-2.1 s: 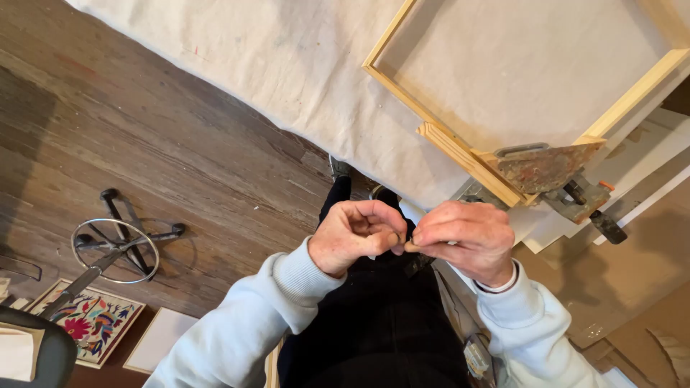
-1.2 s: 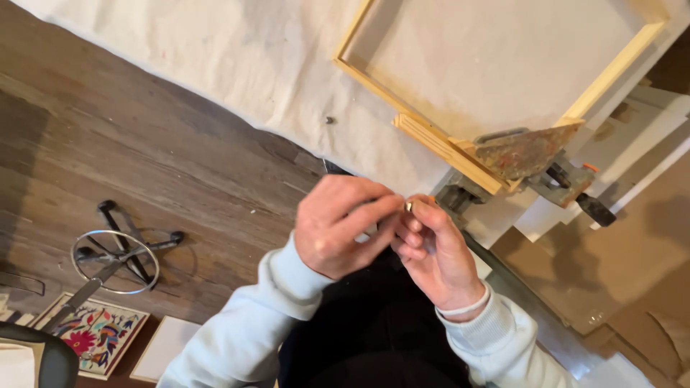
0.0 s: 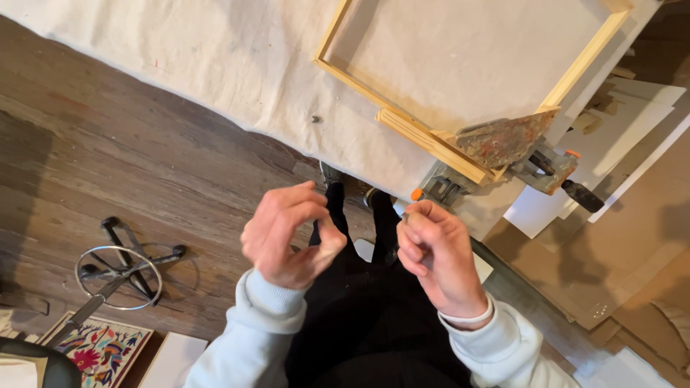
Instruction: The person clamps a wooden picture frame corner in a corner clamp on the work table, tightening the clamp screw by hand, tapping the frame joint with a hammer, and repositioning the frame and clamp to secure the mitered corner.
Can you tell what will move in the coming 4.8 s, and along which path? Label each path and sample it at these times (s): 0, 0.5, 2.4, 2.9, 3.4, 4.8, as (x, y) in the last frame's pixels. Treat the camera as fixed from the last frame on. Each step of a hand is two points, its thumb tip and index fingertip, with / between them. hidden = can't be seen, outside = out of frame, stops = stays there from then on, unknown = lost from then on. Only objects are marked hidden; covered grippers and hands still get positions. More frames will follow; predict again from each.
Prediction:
wooden-handled hammer: hidden hidden hidden (551, 231) (535, 229) (530, 228)
single metal V-nail: (405, 218) (438, 237) hidden hidden hidden hidden
left hand: (328, 212)/(323, 210) (393, 241)/(391, 235) (508, 185)/(518, 173) stops
right hand: (418, 219)/(410, 216) (451, 234)/(442, 241) unknown

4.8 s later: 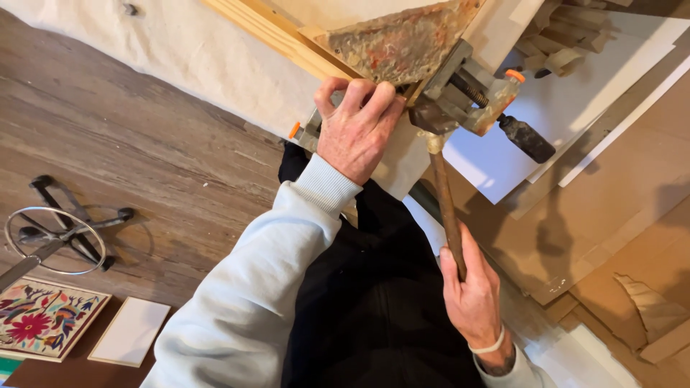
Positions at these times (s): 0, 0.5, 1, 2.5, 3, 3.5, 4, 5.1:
wooden-handled hammer: (441, 180) (453, 187) (456, 198) (430, 176) (475, 183) (601, 126) hidden hidden
black clamp screw handle: (312, 161) (312, 161) (312, 161) (312, 161) (312, 161) (312, 161) (312, 161) (298, 184)
left hand: (393, 119)/(399, 98) (391, 122)/(400, 100) (389, 120)/(417, 27) (372, 102)/(405, 29) (374, 104)/(406, 28) (381, 116)/(413, 20) (337, 189)/(291, 149) (320, 193)/(312, 209)
right hand: (447, 251)/(462, 222) (452, 255)/(466, 229) (451, 265)/(468, 237) (443, 249)/(457, 223) (450, 254)/(466, 227) (574, 210)/(576, 191) outside (504, 130)/(515, 136)

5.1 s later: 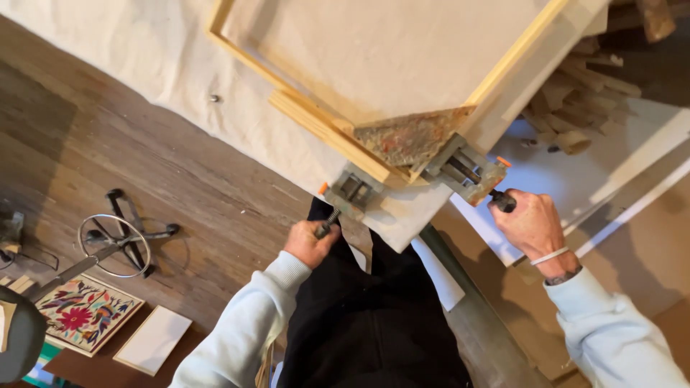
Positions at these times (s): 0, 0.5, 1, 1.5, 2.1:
black clamp screw handle: (507, 203) (525, 202) (521, 200) (516, 203) (517, 197)
black clamp screw handle: (321, 231) (323, 252) (312, 259) (311, 255) hidden
left hand: (338, 235)/(330, 247) (343, 259)/(330, 246) (308, 236)/(326, 257) (326, 257)/(307, 246) (359, 209)/(315, 169)
right hand: (494, 203)/(504, 208) (548, 192)/(517, 222) (515, 210)/(529, 192) (539, 195)/(514, 209) (516, 211)/(554, 187)

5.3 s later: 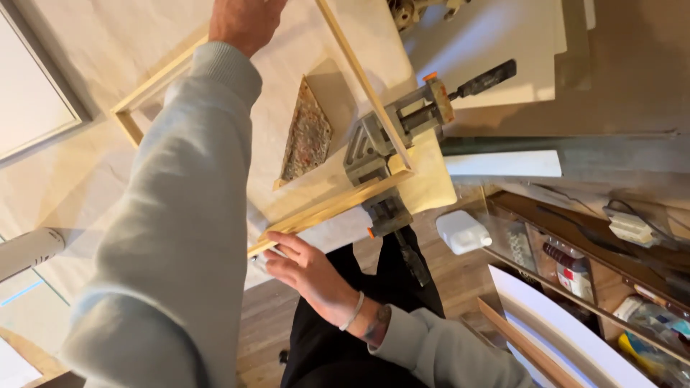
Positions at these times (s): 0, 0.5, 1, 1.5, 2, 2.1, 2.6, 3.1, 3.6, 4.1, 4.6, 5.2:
wooden picture frame: (329, 205) (300, 213) (272, 220) (243, 228) stops
paint-stained triangular plate: (307, 138) (307, 138) (307, 138) (300, 119) (335, 133) (334, 133) (339, 138) (334, 164) (324, 164) (328, 166) (320, 131) (320, 131)
short mitered wood strip: (323, 217) (323, 217) (323, 217) (323, 217) (323, 217) (323, 217) (323, 217) (314, 213) (315, 211) (315, 212) (310, 211) (344, 184)
right hand: (271, 262)/(266, 238) (282, 247)/(267, 234) (270, 274)/(257, 270) (352, 60)/(357, 36) (339, 72)/(340, 53) (340, 73)/(340, 55) (339, 71)/(336, 51) (365, 176)/(310, 155) (364, 177)/(310, 165) (364, 174)/(315, 162) (368, 160)/(349, 144) (376, 181)/(382, 166)

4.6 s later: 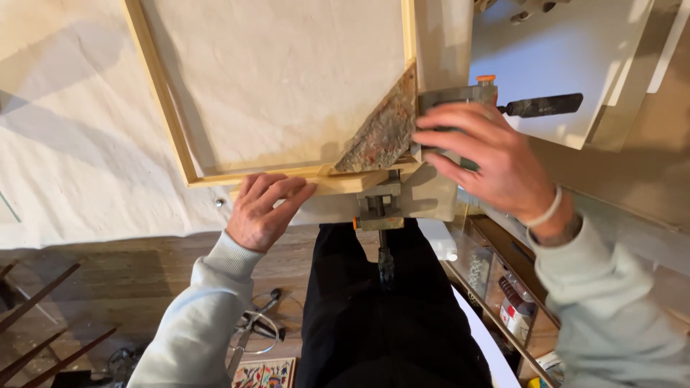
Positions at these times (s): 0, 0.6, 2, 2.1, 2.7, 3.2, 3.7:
short mitered wood strip: (323, 186) (376, 172) (372, 166) stops
left hand: (290, 203)/(310, 181) (352, 204)/(372, 177) (307, 163)/(335, 144) (306, 161)/(334, 142) (304, 160)/(333, 144) (325, 152)/(347, 120) (383, 181)/(398, 141)
right hand: (426, 161)/(416, 138) (414, 183)/(429, 170) (397, 257)/(376, 247) (398, 256)/(375, 248) (392, 254)/(373, 257) (386, 256)/(377, 247) (382, 260)/(376, 252)

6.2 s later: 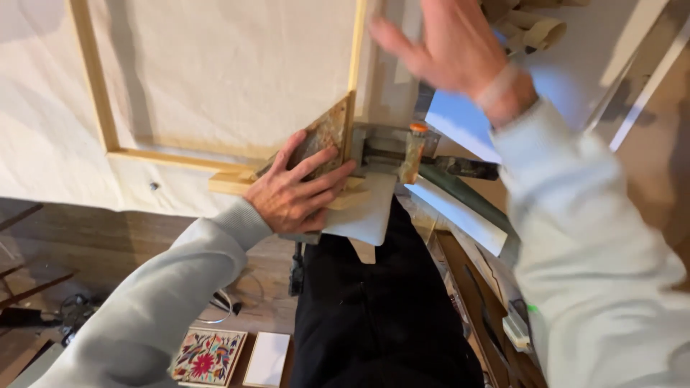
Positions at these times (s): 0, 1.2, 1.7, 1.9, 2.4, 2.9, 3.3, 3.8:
black clamp screw handle: (474, 169) (466, 157) (460, 155) (455, 156) (438, 154) (432, 155) (431, 146) (487, 138)
left hand: (321, 213)/(333, 187) (321, 213)/(337, 180) (320, 209)/(333, 179) (318, 208)/(330, 179) (316, 206)/(328, 179) (311, 206)/(321, 179) (309, 209)/(318, 179) (330, 206)/(348, 171)

